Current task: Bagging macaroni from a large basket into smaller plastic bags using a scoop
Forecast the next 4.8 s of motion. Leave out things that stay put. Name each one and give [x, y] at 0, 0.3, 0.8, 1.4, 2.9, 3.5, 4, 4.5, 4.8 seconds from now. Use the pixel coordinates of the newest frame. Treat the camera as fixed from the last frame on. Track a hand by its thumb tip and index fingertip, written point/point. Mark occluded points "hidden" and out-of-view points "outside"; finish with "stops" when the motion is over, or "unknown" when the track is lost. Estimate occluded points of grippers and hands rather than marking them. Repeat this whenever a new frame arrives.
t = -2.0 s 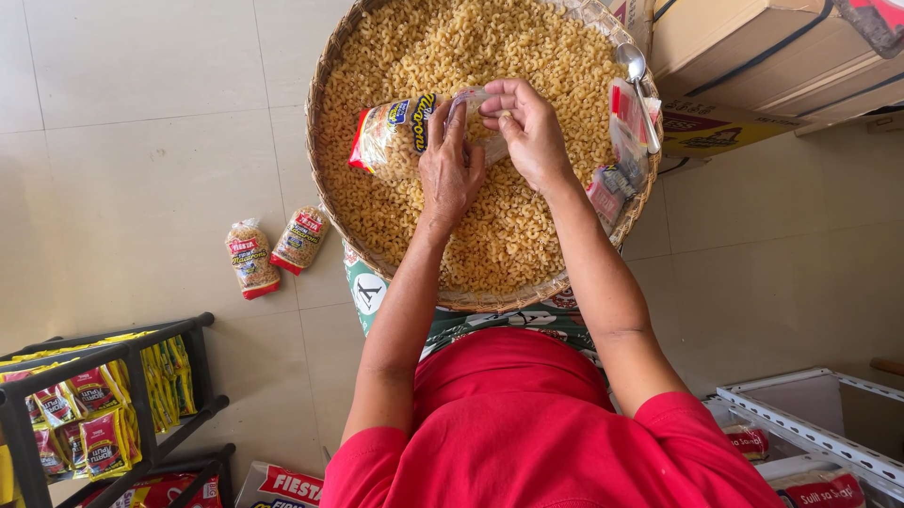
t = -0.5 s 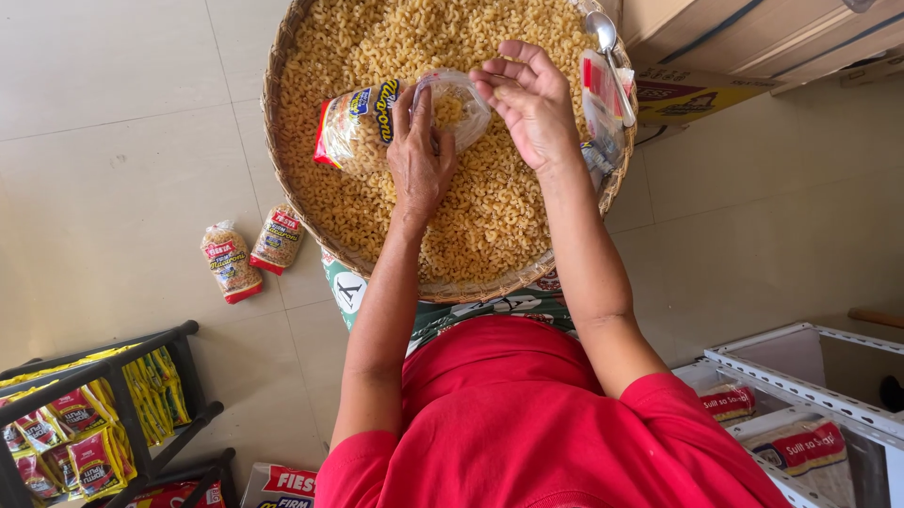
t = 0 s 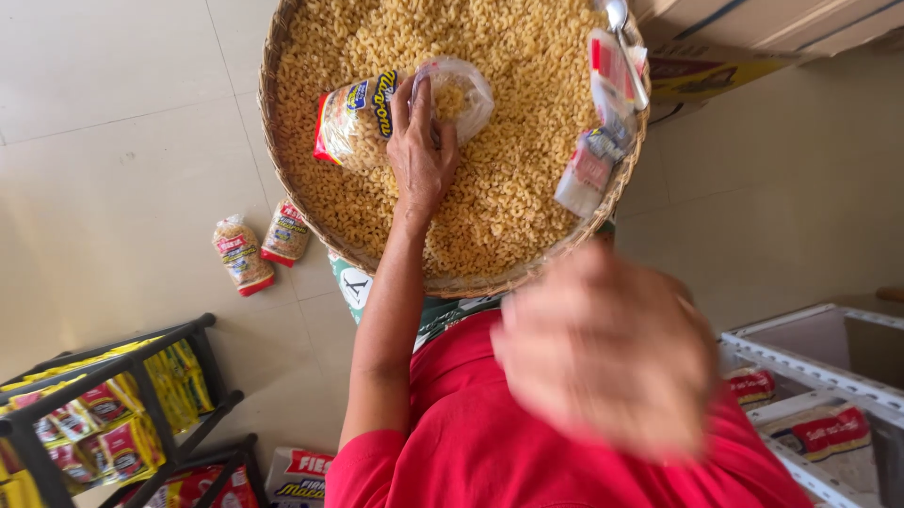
open printed plastic bag of macaroni: [388, 116] [397, 107] [394, 111] [376, 90] [365, 67] [391, 99] [384, 121] stops
left hand: [441, 124]/[427, 75] [445, 119]/[432, 72] [440, 106]/[397, 62] [375, 110]/[328, 55] [372, 100]/[310, 35] [365, 112]/[334, 91] [415, 124]/[431, 115] [436, 127]/[420, 80] [445, 140]/[425, 71]
right hand: [545, 337]/[530, 297] [539, 404]/[506, 421] [543, 288]/[532, 265] [441, 186]/[433, 164] [389, 61]/[385, 16] [436, 58]/[432, 46] [461, 81]/[459, 43] [800, 482]/[757, 450] [749, 493]/[731, 459]

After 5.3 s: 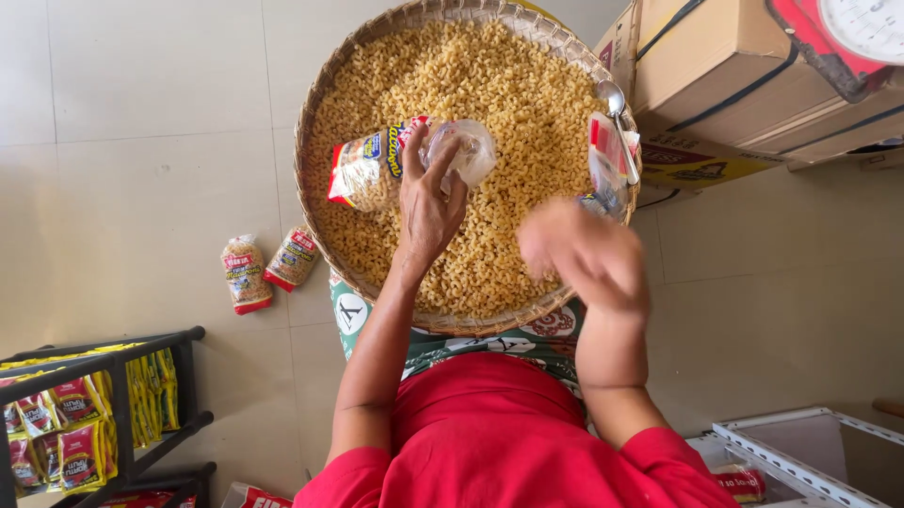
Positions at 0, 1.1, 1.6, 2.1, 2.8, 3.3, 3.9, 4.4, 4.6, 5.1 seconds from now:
left hand: [451, 177]/[458, 138] [461, 168]/[452, 123] [454, 167]/[442, 135] [453, 162]/[441, 123] [442, 123]/[429, 100] [439, 127]/[433, 105] [439, 130]/[435, 105] [438, 136]/[429, 104] stops
right hand: [547, 224]/[524, 270] [495, 139]/[503, 118] [513, 130]/[511, 116] [540, 123]/[536, 103] [519, 115]/[512, 110] [515, 117]/[517, 110] [538, 119]/[540, 112] [525, 116]/[530, 119] [545, 115]/[545, 91] [507, 135]/[506, 134]

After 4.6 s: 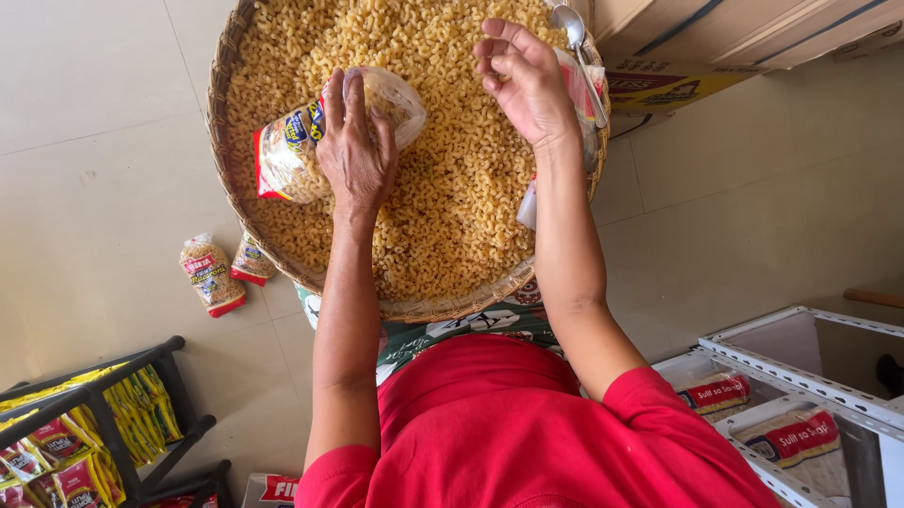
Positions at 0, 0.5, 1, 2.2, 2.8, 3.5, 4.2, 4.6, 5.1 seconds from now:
left hand: [373, 109]/[355, 70] [374, 110]/[358, 72] [375, 110]/[359, 71] [381, 112]/[363, 74] [376, 128]/[363, 75] stops
right hand: [491, 65]/[486, 35] [453, 93]/[452, 91] [481, 61]/[479, 52] [501, 40]/[487, 32] [475, 55]/[473, 59] [455, 78]/[453, 76] [469, 72]/[467, 64] [452, 85]/[459, 86] [453, 100]/[454, 96]

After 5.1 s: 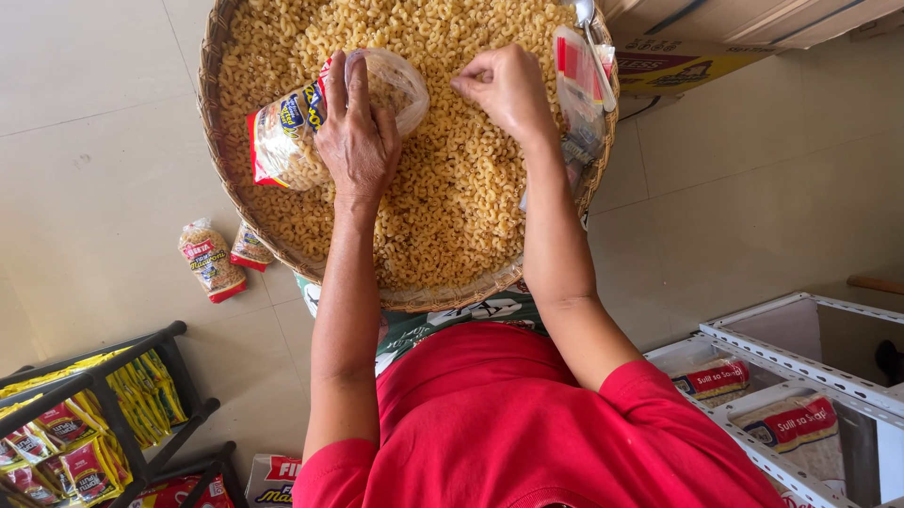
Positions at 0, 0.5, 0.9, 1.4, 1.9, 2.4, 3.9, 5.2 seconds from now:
right hand: [454, 81]/[454, 77] [484, 41]/[483, 37] [435, 79]/[441, 75] [477, 41]/[474, 37] [493, 31]/[492, 28] [539, 11]/[530, 7] [491, 29]/[492, 33] [486, 31]/[487, 37]

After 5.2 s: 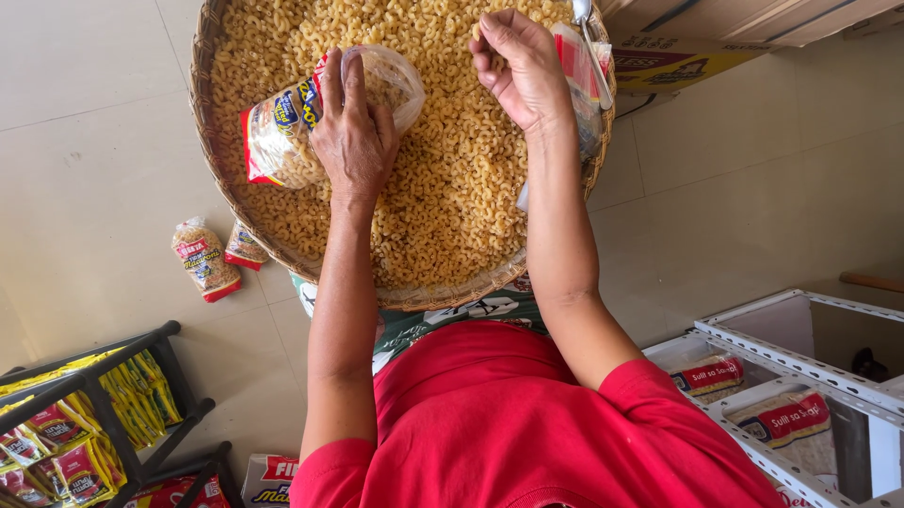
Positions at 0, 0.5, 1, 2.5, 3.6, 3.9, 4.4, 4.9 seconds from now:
right hand: [482, 26]/[483, 32] [449, 56]/[448, 48] [443, 72]/[447, 74] [467, 52]/[471, 35] [444, 31]/[444, 41] [432, 71]/[435, 62] [441, 59]/[442, 57] [447, 80]/[448, 85]

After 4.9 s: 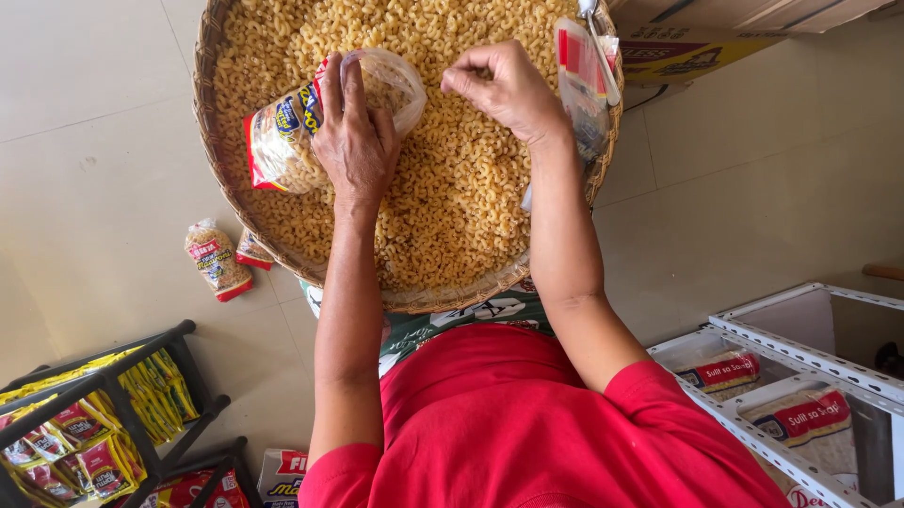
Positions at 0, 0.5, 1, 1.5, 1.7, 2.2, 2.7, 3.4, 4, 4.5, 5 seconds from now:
right hand: [445, 82]/[446, 87] [434, 125]/[428, 114] [493, 16]/[489, 20] [409, 60]/[410, 57] [398, 62]/[403, 69] [442, 64]/[429, 33] [402, 87]/[390, 68] [442, 55]/[431, 32] [391, 93]/[390, 81] [448, 60]/[435, 28] [408, 75]/[397, 67]

